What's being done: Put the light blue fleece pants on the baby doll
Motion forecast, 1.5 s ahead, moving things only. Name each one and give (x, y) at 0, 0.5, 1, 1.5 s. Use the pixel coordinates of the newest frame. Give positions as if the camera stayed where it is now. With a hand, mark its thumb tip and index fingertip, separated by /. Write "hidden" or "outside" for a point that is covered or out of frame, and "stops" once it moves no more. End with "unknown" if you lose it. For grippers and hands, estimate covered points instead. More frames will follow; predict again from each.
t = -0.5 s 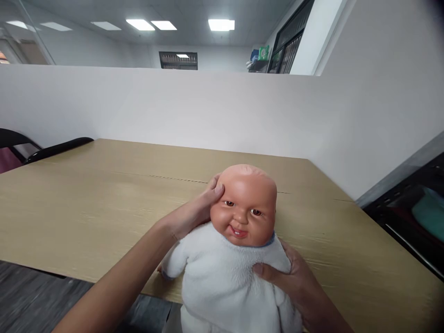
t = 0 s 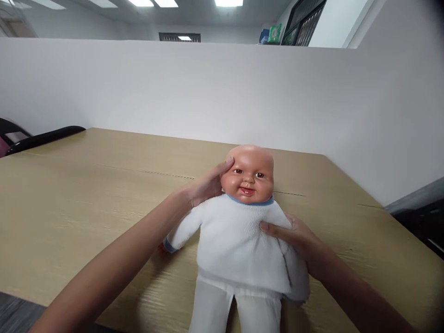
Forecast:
baby doll in white outfit: (241, 259) (237, 211) (234, 197) (233, 198)
left hand: (231, 158)/(253, 174) (231, 144)/(245, 156) (233, 147)/(240, 159) (234, 150)/(241, 162)
right hand: (259, 219)/(253, 213) (247, 183)/(246, 184) (247, 175)/(246, 181) (246, 177)/(247, 185)

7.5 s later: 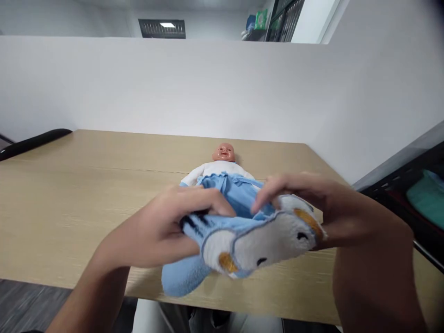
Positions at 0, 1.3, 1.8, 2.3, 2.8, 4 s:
light blue fleece pants: (232, 231) (218, 206) (217, 209) (229, 202) (232, 212) (218, 248)
left hand: (225, 241)/(228, 233) (208, 191)/(211, 186) (192, 216)/(210, 205) (214, 183)/(223, 186) (214, 205)/(222, 195) (213, 250)/(209, 235)
right hand: (281, 247)/(267, 215) (231, 213)/(218, 193) (237, 218)/(215, 197) (250, 226)/(217, 197) unknown

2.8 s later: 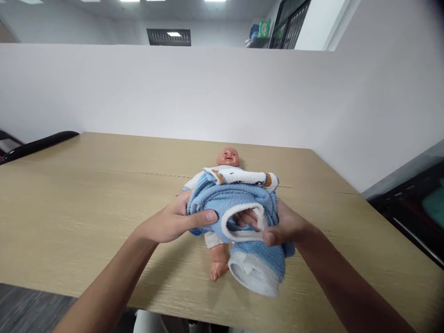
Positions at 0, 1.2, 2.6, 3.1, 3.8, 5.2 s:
light blue fleece pants: (239, 222) (223, 259) (222, 261) (223, 265) (219, 240) (240, 251)
left hand: (220, 214)/(228, 203) (218, 262)/(213, 244) (208, 247)/(208, 243) (208, 260)/(210, 254) (198, 228)/(203, 217) (236, 243)/(239, 241)

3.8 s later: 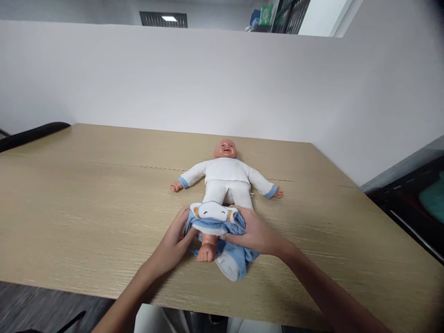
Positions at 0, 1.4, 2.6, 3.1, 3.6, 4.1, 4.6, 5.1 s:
light blue fleece pants: (222, 233) (244, 245) (244, 243) (245, 237) (242, 226) (245, 245) (257, 250) (253, 253)
left hand: (200, 222)/(205, 211) (241, 236)/(243, 234) (250, 235)/(249, 236) (236, 251)/(243, 243) (244, 236)/(248, 233) (239, 257)/(246, 250) (251, 249)/(248, 232) (243, 247)/(245, 228)
right hand: (223, 235)/(221, 220) (263, 240)/(250, 237) (266, 244)/(244, 237) (262, 230)/(253, 228) (260, 235)/(248, 212) (255, 254)/(255, 242) (269, 262)/(272, 262) (263, 261)/(263, 249)

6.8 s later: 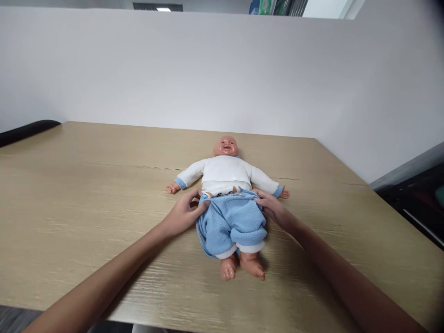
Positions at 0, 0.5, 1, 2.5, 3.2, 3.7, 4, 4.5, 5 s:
light blue fleece pants: (232, 222) (233, 225) (229, 220) (222, 221) (219, 221) (227, 217) (224, 220) (222, 219) (220, 216)
left hand: (211, 200)/(208, 201) (208, 202)/(209, 204) (200, 190)/(204, 197) (204, 177)/(207, 185) (198, 195)/(198, 195) (202, 184)/(198, 181) (200, 179)/(200, 183) (198, 177)/(197, 182) (196, 179)/(196, 185)
right hand: (254, 199)/(252, 202) (249, 201)/(245, 195) (255, 198)/(254, 202) unknown

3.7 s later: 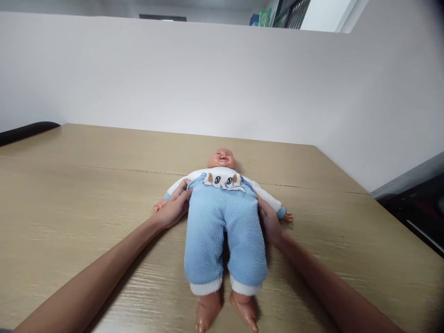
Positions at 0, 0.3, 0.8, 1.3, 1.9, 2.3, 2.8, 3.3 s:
light blue fleece pants: (225, 226) (222, 228) (220, 227) (217, 224) (216, 228) (217, 228) stops
left hand: (199, 189)/(196, 187) (197, 184)/(197, 189) (196, 182)/(195, 188) (193, 185)/(193, 190) (194, 181)/(195, 184) (192, 180)/(190, 187) (190, 179)/(189, 181) (188, 180)/(189, 181)
right hand: (251, 199)/(245, 193) (251, 203)/(246, 195) (245, 194)/(245, 195) (247, 192)/(242, 192) (248, 192)/(244, 196) (249, 192)/(252, 201) (229, 165)/(233, 166) (183, 180)/(182, 182)

